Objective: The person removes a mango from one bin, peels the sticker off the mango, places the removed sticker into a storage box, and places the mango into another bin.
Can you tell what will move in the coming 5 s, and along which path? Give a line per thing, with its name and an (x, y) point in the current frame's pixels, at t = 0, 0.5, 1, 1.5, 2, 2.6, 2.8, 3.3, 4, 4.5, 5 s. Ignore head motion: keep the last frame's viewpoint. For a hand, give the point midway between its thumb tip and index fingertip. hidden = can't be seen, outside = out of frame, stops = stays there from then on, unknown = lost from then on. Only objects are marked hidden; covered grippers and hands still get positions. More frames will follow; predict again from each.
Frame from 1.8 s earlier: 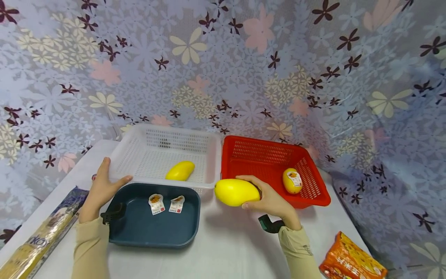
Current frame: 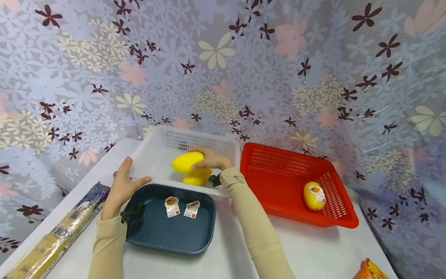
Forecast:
yellow mango: (188, 162) (176, 159) stops
right hand: (196, 159) (198, 156) (202, 156) (211, 161) (233, 181) (258, 202) (264, 204) (293, 201) (351, 200) (352, 204) (347, 208)

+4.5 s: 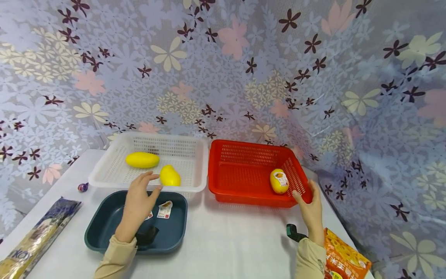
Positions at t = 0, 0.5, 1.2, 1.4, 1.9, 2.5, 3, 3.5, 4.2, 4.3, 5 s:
yellow mango: (279, 181) (279, 181) (279, 181) (279, 181) (279, 181) (279, 181) (280, 182) (283, 183) (284, 170) (284, 169) (287, 173)
white fruit sticker: (282, 178) (282, 178) (282, 178) (282, 178) (282, 178) (282, 178) (281, 183) (284, 184) (286, 170) (285, 169) (285, 174)
left hand: (168, 182) (250, 185) (283, 157) (284, 155) (286, 159) (287, 168) (286, 176) (292, 174) (296, 160) (296, 159) (299, 161)

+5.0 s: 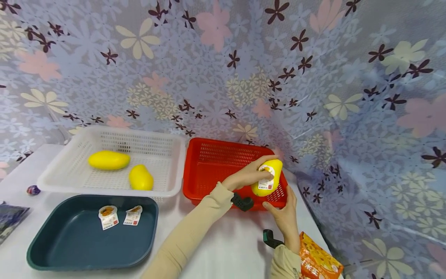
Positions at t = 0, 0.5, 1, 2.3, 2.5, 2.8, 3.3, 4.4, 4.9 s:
yellow mango: (268, 177) (253, 187) (232, 210) (196, 235) stops
white fruit sticker: (266, 178) (250, 191) (228, 216) (197, 237) (198, 237) (197, 234) (198, 234) (199, 236) (196, 230)
left hand: (281, 165) (267, 175) (245, 197) (209, 220) (209, 220) (207, 219) (201, 224) (208, 226) (196, 219)
right hand: (281, 193) (281, 192) (282, 192) (265, 186) (233, 202) (207, 225) (201, 230) stops

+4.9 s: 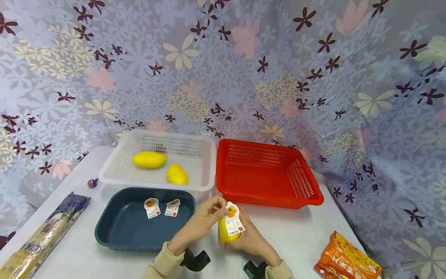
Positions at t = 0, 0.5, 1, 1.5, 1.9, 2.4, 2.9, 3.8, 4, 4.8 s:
white fruit sticker: (233, 219) (178, 197) (138, 197) (136, 207) stops
left hand: (232, 210) (183, 190) (146, 188) (146, 197) (145, 197) (145, 199) (145, 200) (124, 178) (115, 169) (123, 171)
right hand: (233, 223) (232, 223) (232, 223) (231, 222) (231, 221) (230, 221) (230, 221) (230, 222) (230, 222) (222, 221)

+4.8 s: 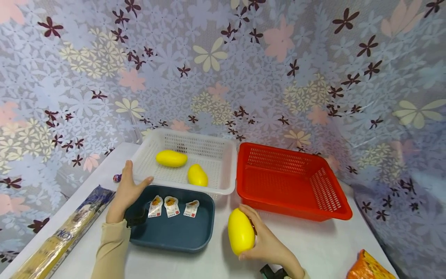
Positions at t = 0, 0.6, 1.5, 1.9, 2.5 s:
yellow mango: (241, 232) (239, 203) (210, 163) (190, 162) (174, 171)
right hand: (243, 227) (241, 199) (213, 160) (195, 155) unknown

